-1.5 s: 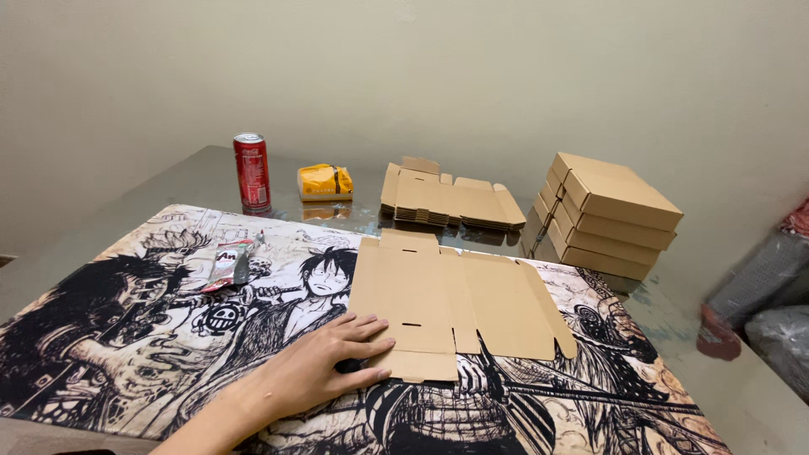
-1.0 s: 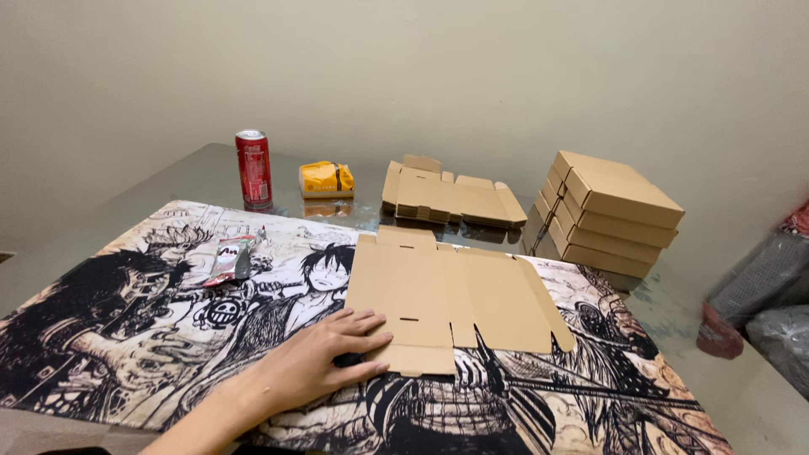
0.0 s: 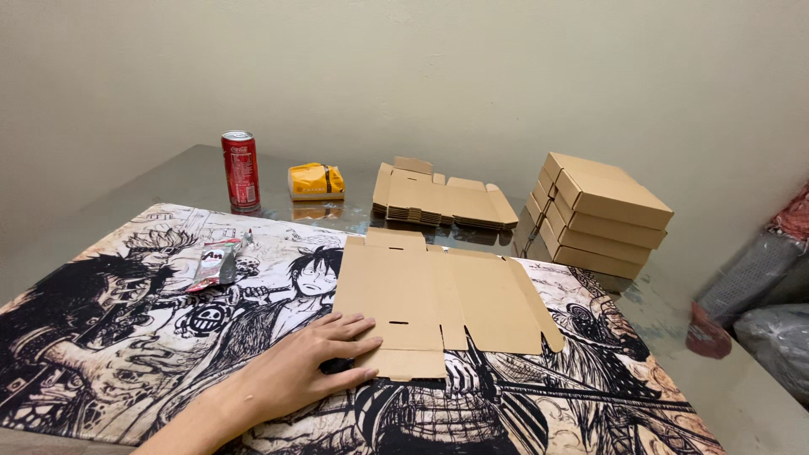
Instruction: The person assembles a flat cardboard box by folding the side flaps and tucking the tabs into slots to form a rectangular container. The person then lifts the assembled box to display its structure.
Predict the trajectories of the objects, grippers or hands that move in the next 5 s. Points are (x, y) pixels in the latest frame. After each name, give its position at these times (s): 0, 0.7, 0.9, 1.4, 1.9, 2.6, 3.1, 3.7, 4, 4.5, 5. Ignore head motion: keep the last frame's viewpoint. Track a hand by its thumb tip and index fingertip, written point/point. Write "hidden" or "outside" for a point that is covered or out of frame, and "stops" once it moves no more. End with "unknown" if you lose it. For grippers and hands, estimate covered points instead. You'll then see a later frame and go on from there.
flat brown cardboard box blank: (440, 300) (466, 326) (464, 325) (456, 323) (455, 324) (462, 334) stops
left hand: (372, 381)/(386, 348) (395, 410)/(405, 388) (393, 401)/(393, 391) (390, 358)/(385, 328) (404, 287)/(389, 270) (410, 277)/(402, 262) (411, 273)/(393, 260) (418, 274)/(412, 265) (423, 275)/(415, 263) (436, 274)/(424, 262) (452, 280)/(431, 262)
right hand: (498, 403)/(500, 395) (429, 287)/(433, 271) (407, 277)/(412, 267) (404, 284)/(411, 265) (405, 284)/(412, 269) (415, 278)/(424, 266) (421, 274)/(426, 278) (429, 277)/(431, 289) (430, 282)/(430, 293) (441, 287)/(450, 279) (463, 292)/(465, 281)

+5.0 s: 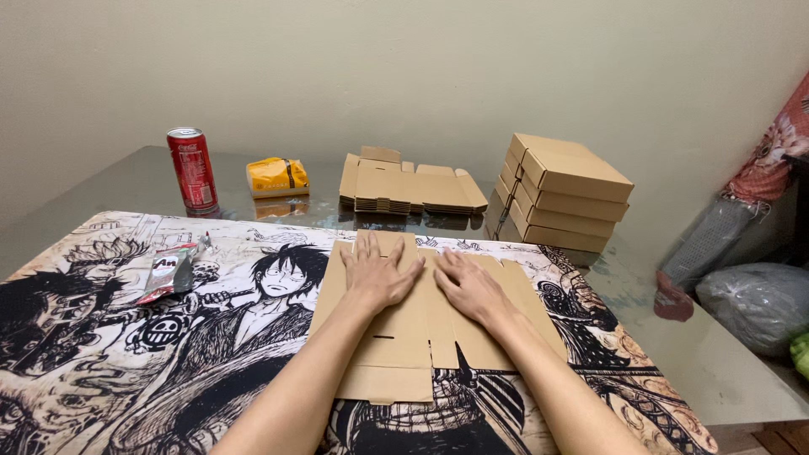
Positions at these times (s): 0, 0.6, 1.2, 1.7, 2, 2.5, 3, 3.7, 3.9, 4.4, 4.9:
left hand: (421, 262)/(401, 246) (432, 270)/(414, 249) (450, 285)/(444, 263) (456, 288)/(451, 272) (455, 285)/(450, 271) (449, 279)/(447, 276) (446, 281)/(436, 293) (451, 294)/(436, 281) (462, 296)/(437, 272) (460, 292)/(437, 270) (457, 289)/(437, 267)
right hand: (433, 274)/(436, 263) (443, 277)/(441, 265) (475, 279)/(501, 271) (474, 281)/(499, 268) (468, 286)/(495, 270) (484, 282)/(497, 273) (486, 283)/(494, 277) (485, 285)/(494, 284) (485, 283)/(494, 278) (497, 302)/(500, 292) (496, 341)/(514, 306)

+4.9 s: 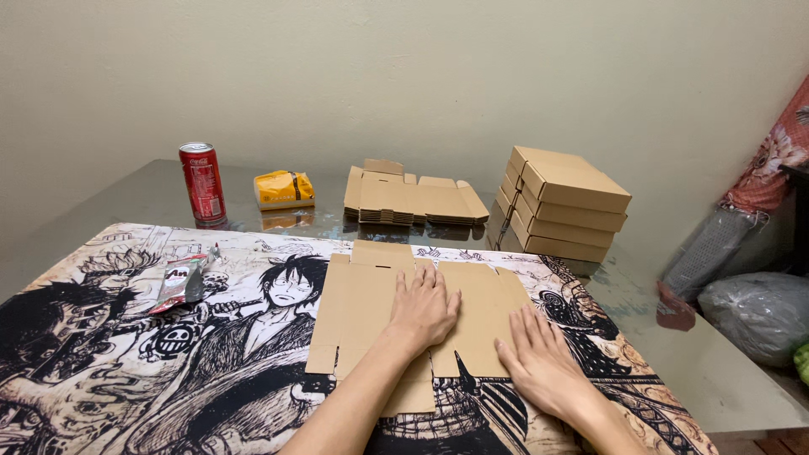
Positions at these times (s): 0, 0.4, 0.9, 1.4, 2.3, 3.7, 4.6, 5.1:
left hand: (459, 299)/(439, 276) (453, 299)/(442, 276) (451, 296)/(444, 281) (466, 312)/(458, 300) (399, 344)/(368, 296) (391, 295)/(371, 272) (408, 285)/(395, 269) (424, 285)/(395, 266)
right hand: (498, 349)/(515, 314) (472, 331)/(497, 302) (470, 298)/(481, 285) (463, 284)/(475, 273) (464, 285)/(477, 267) (400, 299)/(412, 282) (433, 283)/(437, 273) (444, 287)/(453, 276)

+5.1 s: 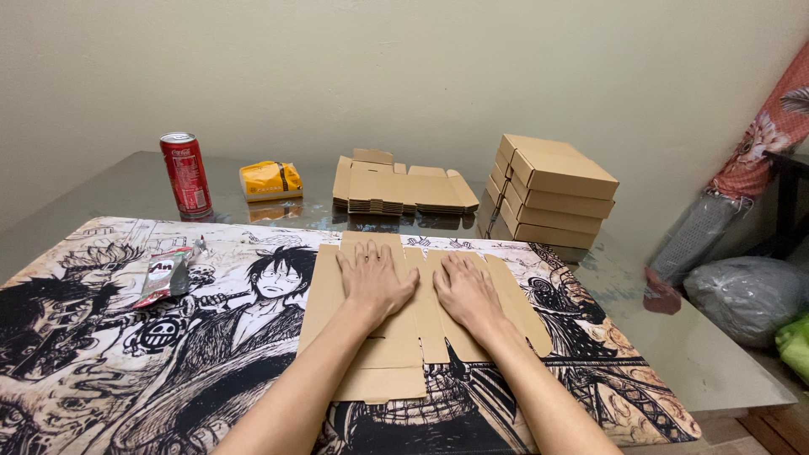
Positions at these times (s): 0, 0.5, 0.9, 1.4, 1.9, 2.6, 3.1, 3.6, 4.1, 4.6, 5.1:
left hand: (415, 275)/(386, 257) (415, 277)/(388, 254) (416, 276)/(388, 253) (416, 275)/(388, 254) (417, 274)/(388, 254) (437, 289)/(433, 271) stops
right hand: (435, 277)/(444, 266) (442, 278)/(445, 277) (444, 277)/(447, 274) (446, 280)/(457, 278) (466, 277)/(472, 275) (467, 278)/(479, 274) (466, 276)/(481, 266) (467, 279)/(482, 270) (465, 278)/(486, 272) stops

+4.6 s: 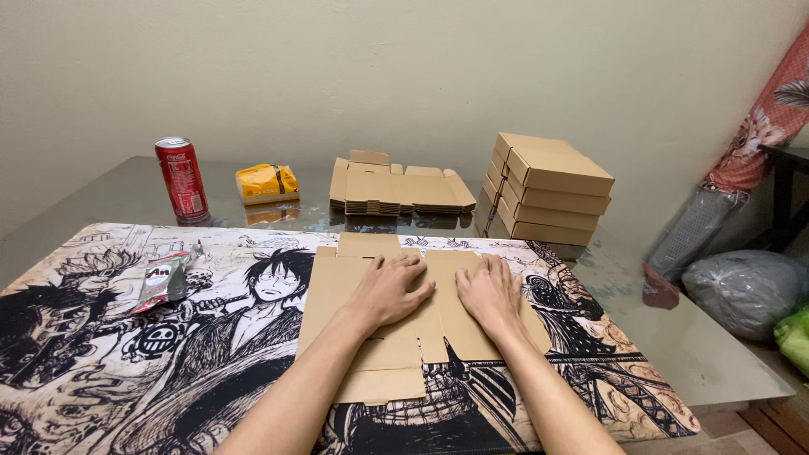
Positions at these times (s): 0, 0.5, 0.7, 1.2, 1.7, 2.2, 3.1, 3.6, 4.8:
left hand: (436, 289)/(430, 271) (435, 289)/(430, 272) (435, 290)/(430, 272) (435, 291)/(430, 274) (434, 291)/(430, 274) (449, 308)/(439, 287) (316, 326)/(303, 289) (325, 332)/(310, 294) (329, 333)/(309, 294)
right hand: (464, 274)/(486, 267) (463, 275)/(486, 267) (465, 274)/(484, 269) (447, 273)/(443, 275) (450, 271)/(446, 270) (461, 272)/(477, 272) (498, 297)/(500, 275) (518, 312)/(521, 291) (523, 312)/(533, 298)

